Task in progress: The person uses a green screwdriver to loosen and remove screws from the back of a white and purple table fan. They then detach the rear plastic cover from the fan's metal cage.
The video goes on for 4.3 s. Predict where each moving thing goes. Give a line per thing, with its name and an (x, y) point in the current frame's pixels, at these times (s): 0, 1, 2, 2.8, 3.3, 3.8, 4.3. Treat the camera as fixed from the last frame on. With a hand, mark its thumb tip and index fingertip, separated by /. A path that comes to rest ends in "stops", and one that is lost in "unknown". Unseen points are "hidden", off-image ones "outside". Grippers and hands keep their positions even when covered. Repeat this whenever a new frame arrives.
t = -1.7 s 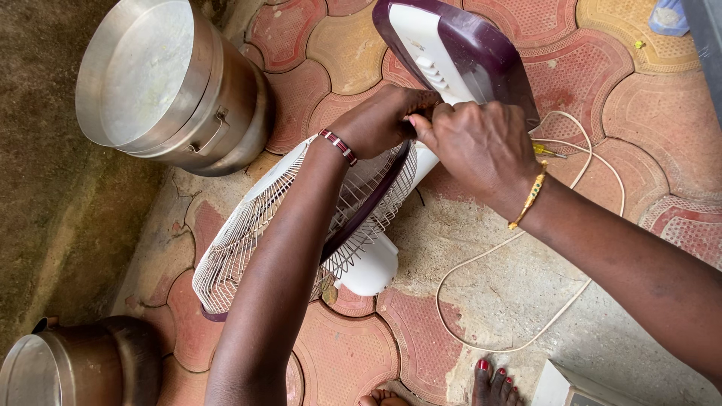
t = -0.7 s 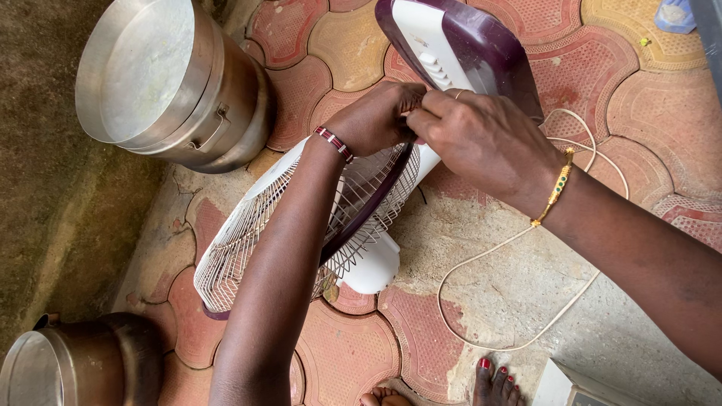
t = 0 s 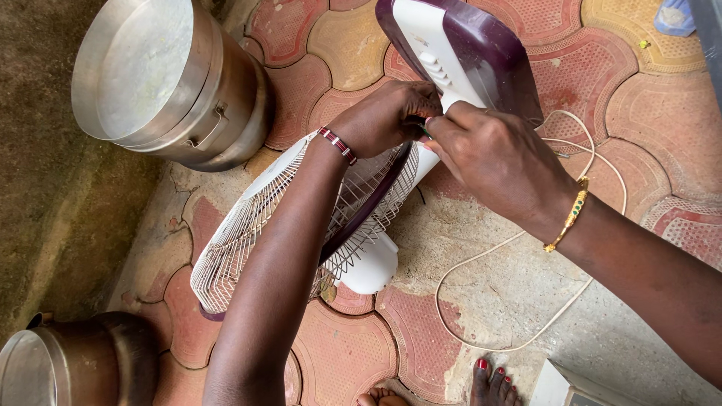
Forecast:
right hand: (430, 149)/(433, 125) (426, 151)/(444, 140) (443, 141)/(433, 128) (435, 147)/(436, 126) (430, 150)/(431, 109) (449, 133)/(434, 131) (462, 128)/(436, 107)

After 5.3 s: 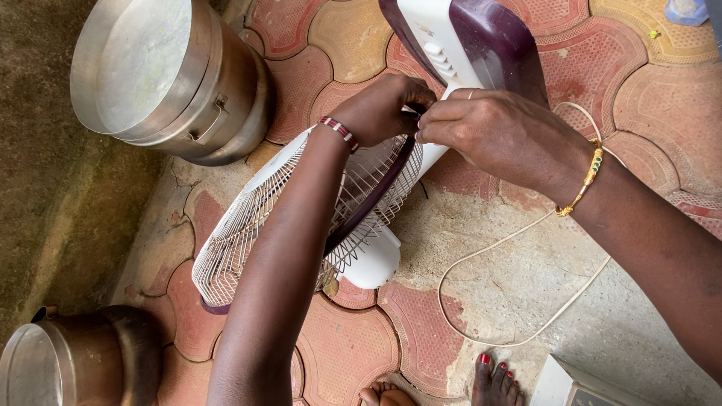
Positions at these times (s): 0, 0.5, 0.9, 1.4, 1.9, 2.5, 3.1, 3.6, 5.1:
green screwdriver: (428, 112) (426, 112) (432, 113) (436, 123) (430, 126) (426, 126) (434, 119) (442, 114) hidden
left hand: (423, 135)/(436, 114) (424, 142)/(422, 115) (426, 127)/(436, 108) (429, 130)/(443, 109) (428, 131)/(441, 114) (423, 126)/(438, 118) (424, 131)/(426, 124) (423, 125)/(448, 110) (424, 139)/(427, 129)
right hand: (446, 135)/(422, 133) (436, 108)/(434, 97) (419, 129)/(447, 105) (441, 140)/(448, 119) (432, 142)/(443, 122) (426, 139)/(445, 128) (422, 127)/(463, 128) (428, 117)/(463, 112) (435, 138)/(437, 116)

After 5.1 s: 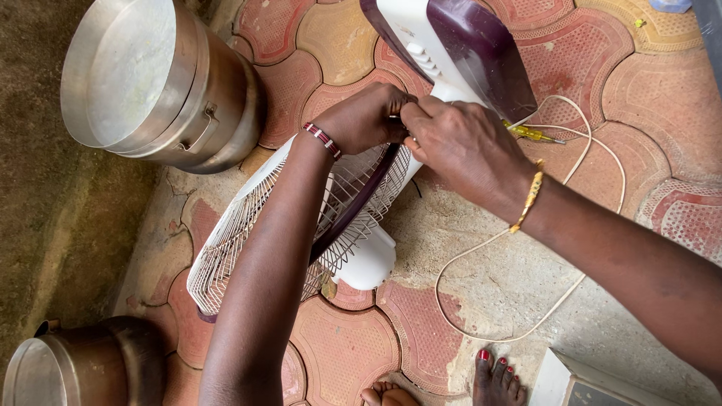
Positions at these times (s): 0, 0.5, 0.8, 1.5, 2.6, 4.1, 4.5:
left hand: (409, 141)/(412, 132) (415, 136)/(421, 125) (413, 137)/(420, 125) (409, 136)/(416, 125) (415, 129)/(422, 122) (416, 126)/(418, 119) (405, 132)/(422, 124)
right hand: (419, 140)/(419, 119) (408, 152)/(425, 121) (410, 142)/(426, 129) (407, 143)/(424, 132) (431, 133)/(424, 108) (413, 137)/(429, 132) (428, 134)/(434, 147)

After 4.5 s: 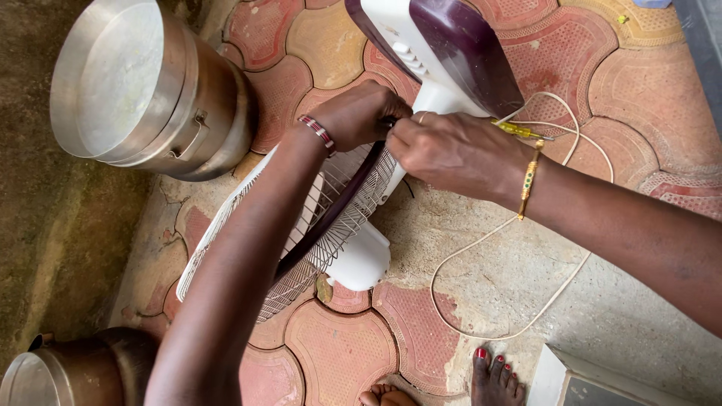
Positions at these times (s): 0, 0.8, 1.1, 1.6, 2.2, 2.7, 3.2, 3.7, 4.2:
green screwdriver: hidden hidden hidden hidden (422, 121) hidden hidden hidden (405, 124)
left hand: (395, 131)/(411, 122) (403, 133)/(398, 127) (395, 127)/(399, 126) (397, 135)/(394, 126) (411, 130)/(424, 120) (389, 131)/(400, 111) (392, 119)/(398, 115) (394, 119)/(402, 115) (400, 131)/(405, 115)
right hand: (417, 131)/(424, 144) (425, 117)/(413, 117) (423, 133)/(406, 140) (416, 126)/(415, 119) (414, 142)/(435, 121) (419, 131)/(410, 118) (414, 128)/(394, 121) (414, 133)/(397, 127) (402, 134)/(406, 104)

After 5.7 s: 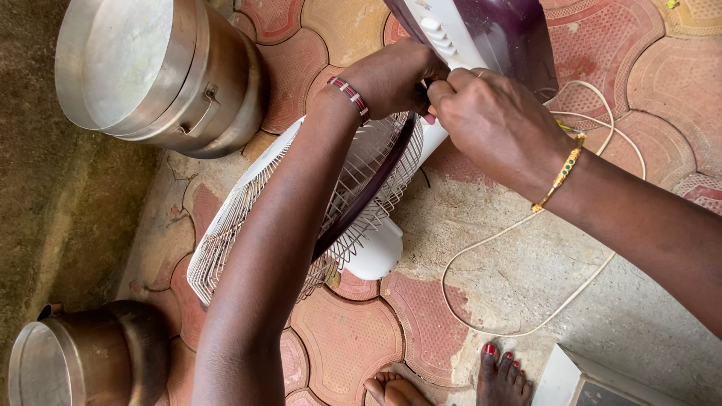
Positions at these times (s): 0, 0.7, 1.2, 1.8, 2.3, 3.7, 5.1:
green screwdriver: hidden (433, 89) (435, 100) (488, 93) (447, 127) (422, 123) (409, 116)
white and purple table fan: (361, 170) (357, 169) (359, 169) (351, 181) (331, 203) (317, 199) (327, 193)
left hand: (434, 113)/(435, 97) (430, 100)/(441, 83) (433, 113)/(447, 94) (326, 232)/(283, 165) (347, 273)/(286, 200) (329, 271)/(268, 203) (336, 263)/(272, 198)
right hand: (454, 98)/(446, 88) (460, 95)/(451, 76) (440, 113)/(451, 102) (485, 96)/(492, 75) (441, 127)/(459, 125) (416, 129)/(431, 122) (409, 127)/(434, 129)

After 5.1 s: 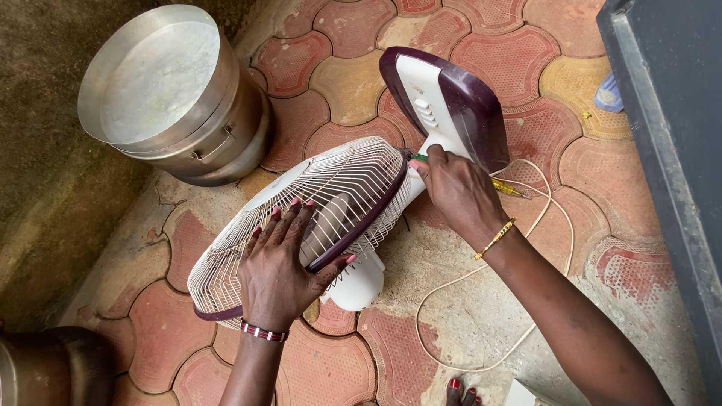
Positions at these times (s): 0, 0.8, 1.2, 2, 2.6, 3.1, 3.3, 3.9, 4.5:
green screwdriver: (420, 158) (434, 158) (424, 160) (437, 158) (416, 156) (420, 156) hidden hidden hidden
right hand: (420, 165)/(436, 170) (444, 170)/(432, 164) (433, 170)/(429, 163) (444, 165)/(444, 166) (434, 160)/(437, 160) (431, 154)/(434, 162) (427, 159)/(428, 168) (432, 157)/(431, 168) (415, 173)/(429, 189)

